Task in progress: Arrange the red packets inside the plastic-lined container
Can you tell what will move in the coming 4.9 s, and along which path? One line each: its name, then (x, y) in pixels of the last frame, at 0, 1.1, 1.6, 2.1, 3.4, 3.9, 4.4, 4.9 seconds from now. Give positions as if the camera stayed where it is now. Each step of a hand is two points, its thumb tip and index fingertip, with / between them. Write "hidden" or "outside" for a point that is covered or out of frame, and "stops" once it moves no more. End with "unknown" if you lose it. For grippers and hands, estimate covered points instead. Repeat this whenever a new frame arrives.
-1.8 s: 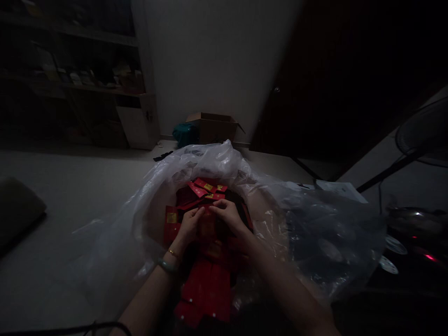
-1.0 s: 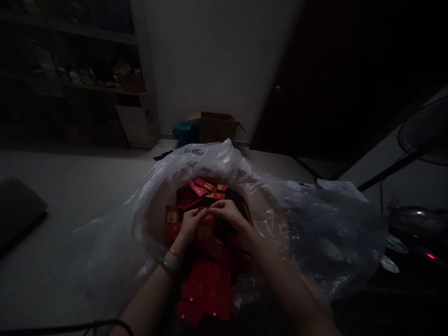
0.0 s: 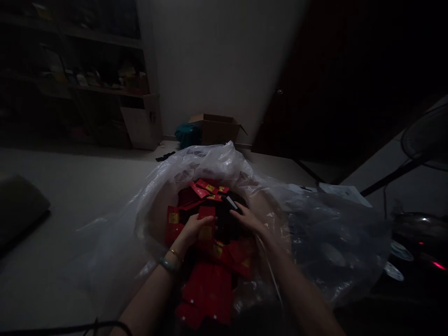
red packet with gold label: (206, 227) (206, 240) (205, 240) (206, 238) (218, 275) (215, 272) (219, 273) (213, 283)
black handheld heat sealer with white cord: (234, 206) (223, 220) (225, 220) hidden (239, 220) stops
left hand: (215, 217)/(214, 216) (215, 216)/(213, 219) (215, 219)/(214, 220) (214, 217)/(211, 219) (218, 286)/(239, 274) (213, 283)/(232, 269) (220, 276)/(235, 275) (210, 270)/(228, 266)
right hand: (231, 211)/(230, 203) (214, 219)/(210, 217) (220, 215)/(216, 213) unknown

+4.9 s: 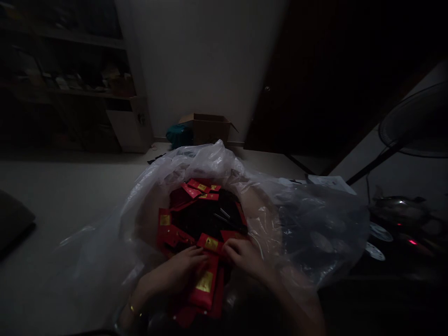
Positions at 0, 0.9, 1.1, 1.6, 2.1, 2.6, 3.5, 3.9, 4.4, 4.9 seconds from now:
red packet with gold label: (234, 236) (230, 236) (229, 238) (226, 238) (212, 226) (204, 223) (209, 212) (205, 215) stops
left hand: (201, 269)/(218, 264) (194, 215)/(198, 214) (194, 216)/(199, 215) (197, 217)/(201, 217) (211, 218)/(213, 219) (204, 212)/(207, 213) (202, 210)/(205, 208) (192, 205)/(194, 199) (198, 210)/(197, 199) (205, 224)/(208, 210)
right hand: (225, 247)/(223, 256) (230, 238)/(224, 229) (228, 248)/(225, 230) (228, 232)/(222, 230) (217, 219)/(218, 200) (213, 211)/(205, 202) (210, 213)/(207, 211) (206, 213)/(204, 217) (210, 210)/(204, 211) (207, 202)/(200, 216)

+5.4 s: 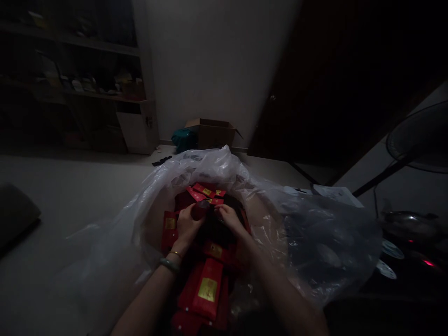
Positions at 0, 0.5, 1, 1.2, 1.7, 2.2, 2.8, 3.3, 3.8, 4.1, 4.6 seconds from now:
right hand: (217, 206)/(212, 208) (198, 237)/(193, 231) (213, 221)/(209, 216) (217, 203)/(214, 198) (209, 198)/(204, 192) (214, 242)/(208, 235) (211, 201)/(211, 195) (209, 206)/(203, 204) (210, 209)/(204, 209) (210, 212)/(204, 211) (206, 209)/(197, 205)

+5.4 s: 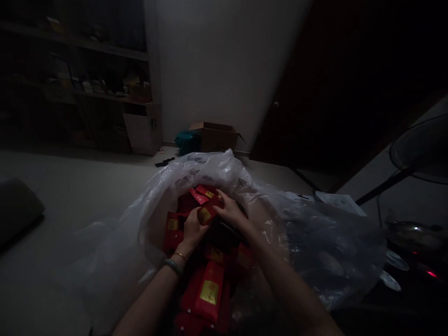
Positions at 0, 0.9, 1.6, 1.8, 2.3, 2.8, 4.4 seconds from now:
red packet with gold label: (206, 214) (208, 228) (207, 228) (206, 228) (207, 232) (208, 243) (208, 240)
black handheld heat sealer with white cord: (230, 226) (230, 226) (230, 226) (229, 225) (229, 217) (229, 224) hidden
left hand: (208, 220)/(202, 208) (210, 212)/(211, 213) (216, 222)/(213, 219) (215, 221)/(212, 218) (217, 224)/(215, 221) (218, 223)/(214, 226) (214, 219)/(212, 222)
right hand: (213, 206)/(213, 189) (210, 210)/(208, 194) (220, 211)/(219, 211) (228, 230)/(230, 221) (226, 217)/(223, 212) (216, 223)/(212, 220) unknown

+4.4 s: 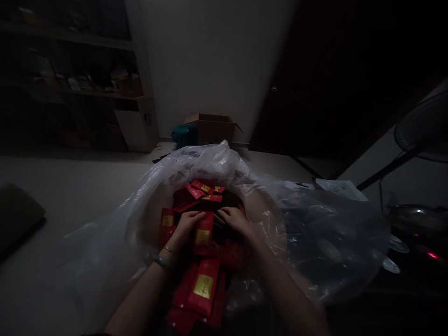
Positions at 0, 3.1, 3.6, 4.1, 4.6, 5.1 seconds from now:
red packet with gold label: hidden (179, 238) (179, 238) (179, 238) (189, 238) (189, 225)

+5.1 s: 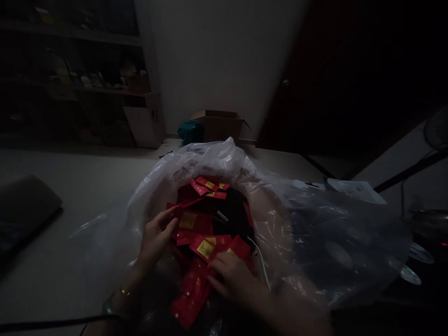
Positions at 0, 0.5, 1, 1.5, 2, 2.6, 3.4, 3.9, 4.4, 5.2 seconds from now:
red packet with gold label: (191, 221) (189, 218) (198, 219) (202, 212) (209, 207) (205, 211) (209, 215) (199, 210) (200, 211) (206, 215)
red packet with gold label: (206, 248) (187, 237) (193, 260) (210, 266) stops
left hand: (180, 217)/(178, 209) (173, 214)/(175, 215) (186, 210)/(183, 213) (192, 212)/(187, 215) (201, 203)/(204, 202) (195, 205)/(197, 209) (208, 221)/(210, 210) (203, 213)/(199, 203) (205, 213)/(200, 205) (209, 221)/(207, 207)
right hand: (210, 277)/(210, 275) (185, 236)/(185, 223) (180, 261)/(178, 260) (226, 204)/(221, 200) (219, 210)/(218, 200) (218, 205)/(219, 210) unknown

